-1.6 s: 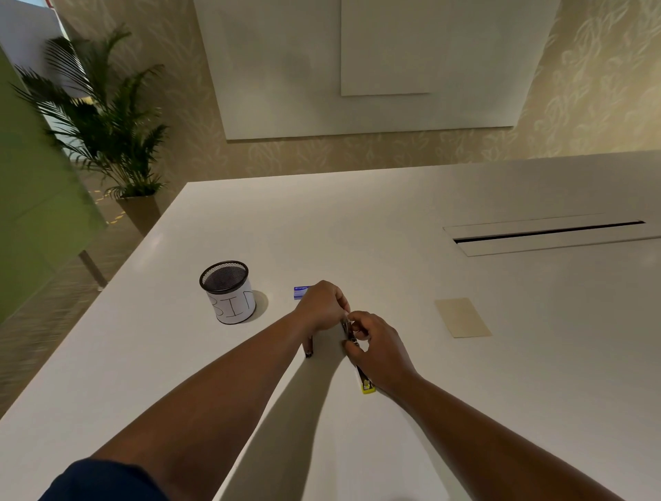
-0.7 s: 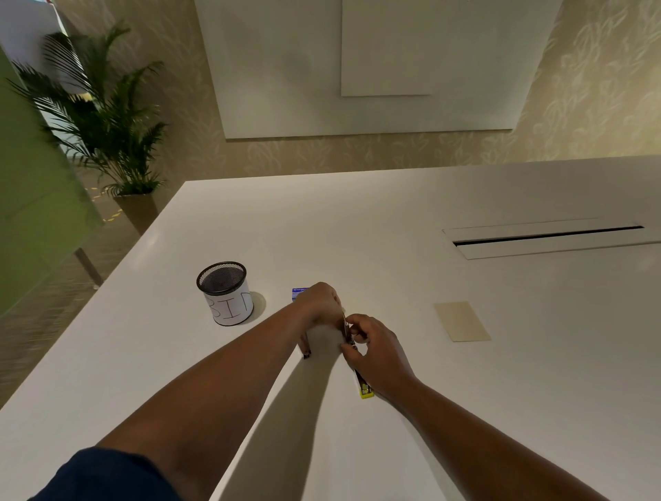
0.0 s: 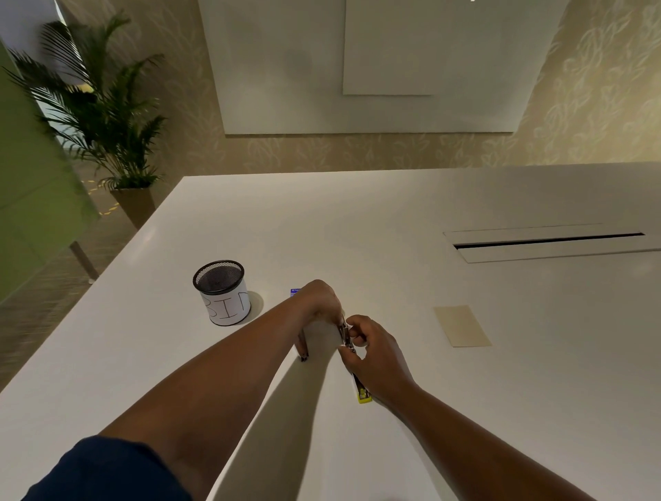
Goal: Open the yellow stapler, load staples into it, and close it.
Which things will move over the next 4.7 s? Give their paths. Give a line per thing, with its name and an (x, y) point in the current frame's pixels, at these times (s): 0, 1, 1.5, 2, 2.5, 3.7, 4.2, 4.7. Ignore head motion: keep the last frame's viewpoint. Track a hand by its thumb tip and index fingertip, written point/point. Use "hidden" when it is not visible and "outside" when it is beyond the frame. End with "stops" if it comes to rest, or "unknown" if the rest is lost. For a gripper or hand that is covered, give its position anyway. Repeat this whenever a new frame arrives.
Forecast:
yellow stapler: (353, 361) (350, 357) (351, 357) (347, 351) (357, 342) (334, 326) (330, 342) (328, 365)
left hand: (336, 317)/(334, 311) (335, 316)/(332, 313) (340, 324)/(338, 318) (327, 309)/(334, 306) (336, 326)/(331, 309) (328, 305)/(339, 313) (318, 296)/(323, 332) (321, 320)/(310, 347)
right hand: (343, 349)/(345, 324) (343, 347)/(343, 347) (341, 349)/(346, 323) (344, 358)/(358, 346) (362, 359)/(376, 373) (331, 336)/(331, 308) (323, 354)/(323, 357) (319, 367)/(329, 377)

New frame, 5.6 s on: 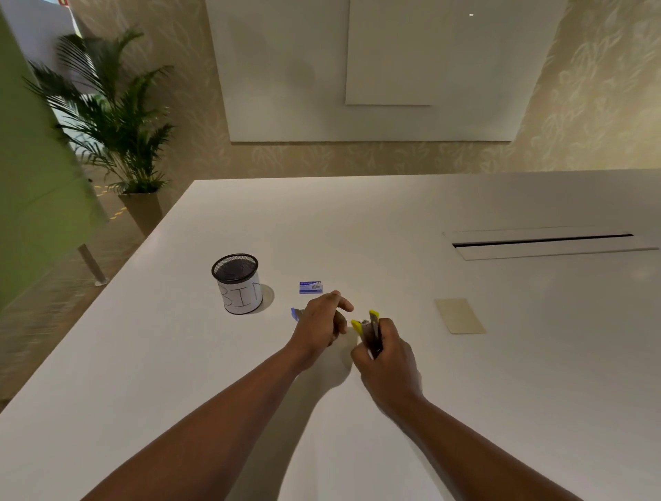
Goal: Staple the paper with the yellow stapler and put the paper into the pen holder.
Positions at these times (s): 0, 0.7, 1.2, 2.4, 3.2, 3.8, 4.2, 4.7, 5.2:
yellow stapler: (370, 333) (486, 321) (487, 316) (367, 324) (377, 326) (378, 329) (379, 330) (383, 329) (377, 331)
beige paper: (460, 316) (461, 309) (460, 318) (334, 327) (345, 351) (346, 355) (346, 358) (346, 359) (344, 352)
left hand: (333, 295)/(349, 313) (462, 325)/(442, 294) (458, 330)/(445, 312) (333, 329)/(320, 309) (341, 335)/(338, 330) (339, 332)/(341, 332) (341, 336)/(340, 334) (339, 334)/(339, 335) (334, 326)/(337, 329)
right hand: (363, 347)/(373, 342) (478, 332)/(485, 337) (477, 329)/(481, 333) (342, 346)/(343, 330) (349, 336)/(355, 338) (349, 338)/(365, 344) (345, 342)/(362, 349) (352, 340)/(357, 344) (349, 333)/(356, 348)

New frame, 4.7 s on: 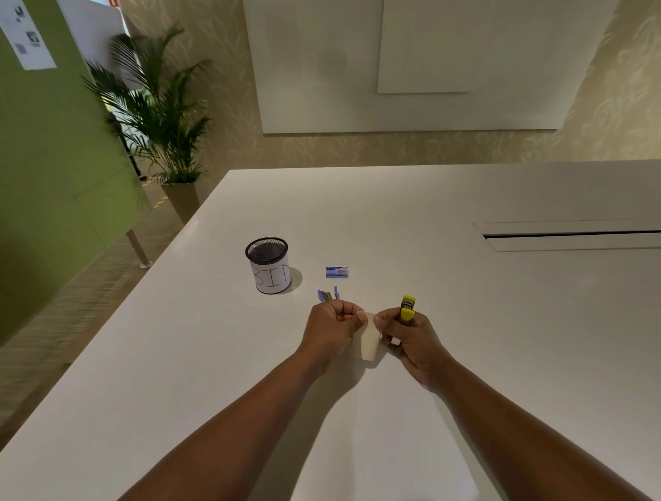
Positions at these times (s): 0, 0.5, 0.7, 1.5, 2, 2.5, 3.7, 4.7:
yellow stapler: (407, 312) (400, 315) (396, 314) (388, 319) (376, 328) (416, 313) (373, 323) (377, 318)
beige paper: (369, 337) (367, 331) (365, 328) (359, 321) (352, 318) (368, 319) (366, 298) (349, 283)
left hand: (363, 316)/(363, 317) (359, 308)/(361, 310) (358, 306)/(359, 308) (350, 301)/(351, 304) (341, 300)/(343, 302) (349, 322)/(352, 311) (349, 297)/(348, 292) (334, 285)/(333, 279)
right hand: (376, 322)/(380, 325) (373, 315)/(379, 329) (372, 314)/(377, 333) (369, 326)/(376, 341) (359, 334)/(371, 347) (387, 312)/(386, 321) (363, 303)/(358, 299) (362, 302)/(367, 300)

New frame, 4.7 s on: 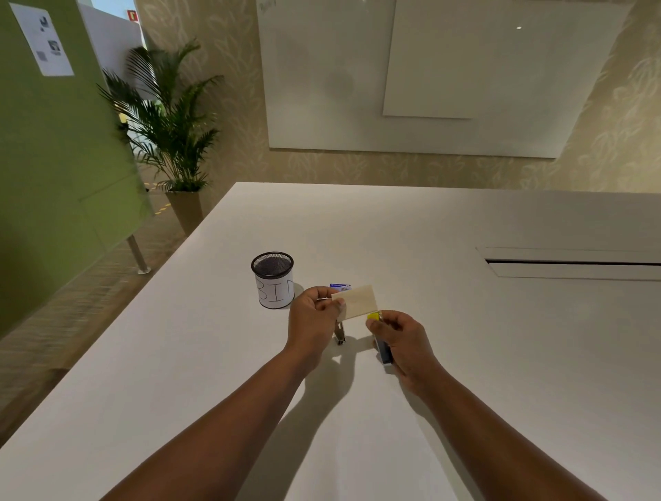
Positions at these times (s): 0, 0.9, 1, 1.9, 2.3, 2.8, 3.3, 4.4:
yellow stapler: (381, 339) (372, 319) (372, 319) (375, 324) stops
beige paper: (354, 303) (336, 287) (340, 285) (347, 276) (348, 285) (347, 295) (349, 297) (342, 303)
left hand: (339, 303)/(339, 297) (323, 288)/(322, 283) (325, 286)/(324, 281) (332, 265)/(335, 278) (341, 294)/(336, 282) (339, 292)/(339, 289) (351, 303)/(346, 289) (334, 296)/(341, 297)
right hand: (367, 323)/(371, 320) (366, 305)/(383, 312) (364, 301)/(383, 307) (360, 279)/(354, 277) (362, 282)/(358, 266) (363, 292)/(357, 284) (365, 295)/(358, 293) (364, 296)/(355, 296)

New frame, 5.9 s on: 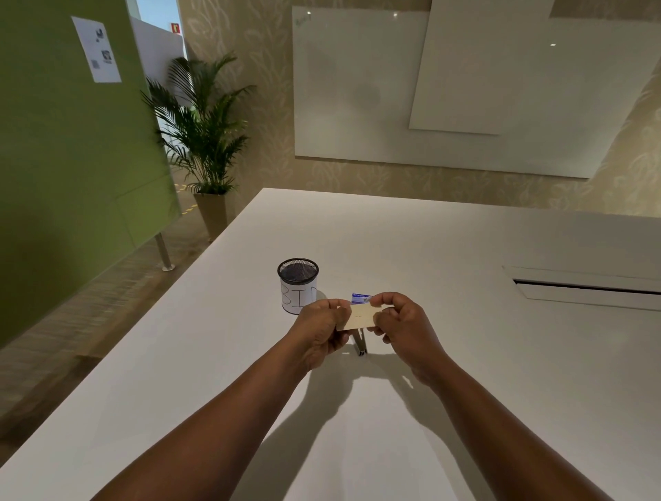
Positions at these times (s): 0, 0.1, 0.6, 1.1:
beige paper: (359, 316) (357, 313) (330, 265) (299, 271)
left hand: (348, 315)/(350, 307) (343, 319)/(344, 305) (319, 328)/(318, 331) (318, 312)/(317, 327)
right hand: (381, 318)/(372, 303) (381, 316)/(375, 295) (349, 263)/(338, 260) (313, 268)/(308, 273)

